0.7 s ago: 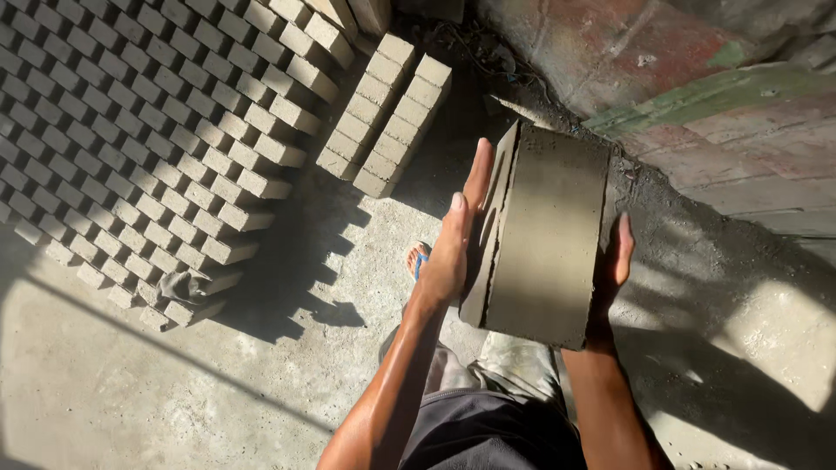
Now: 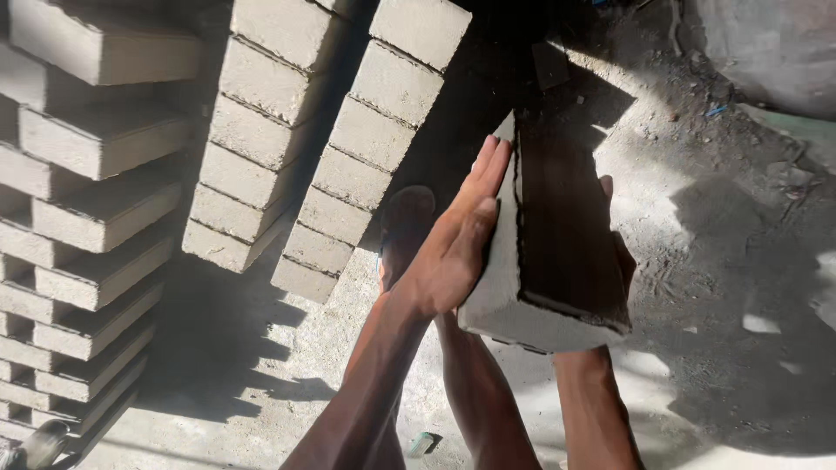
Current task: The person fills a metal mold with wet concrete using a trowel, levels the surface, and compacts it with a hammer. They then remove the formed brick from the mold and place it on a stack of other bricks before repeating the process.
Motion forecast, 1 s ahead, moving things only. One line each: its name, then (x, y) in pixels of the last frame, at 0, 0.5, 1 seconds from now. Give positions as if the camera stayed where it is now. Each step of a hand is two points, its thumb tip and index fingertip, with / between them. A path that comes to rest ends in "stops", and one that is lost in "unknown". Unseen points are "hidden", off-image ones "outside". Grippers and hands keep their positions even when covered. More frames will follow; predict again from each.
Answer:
fresh gray concrete brick: (549, 242) (527, 128) (525, 104)
left hand: (492, 207)/(508, 152) (486, 77)/(496, 68) (491, 42)/(493, 29)
right hand: (613, 230)/(593, 184) (564, 125)/(541, 114) (562, 107)/(538, 98)

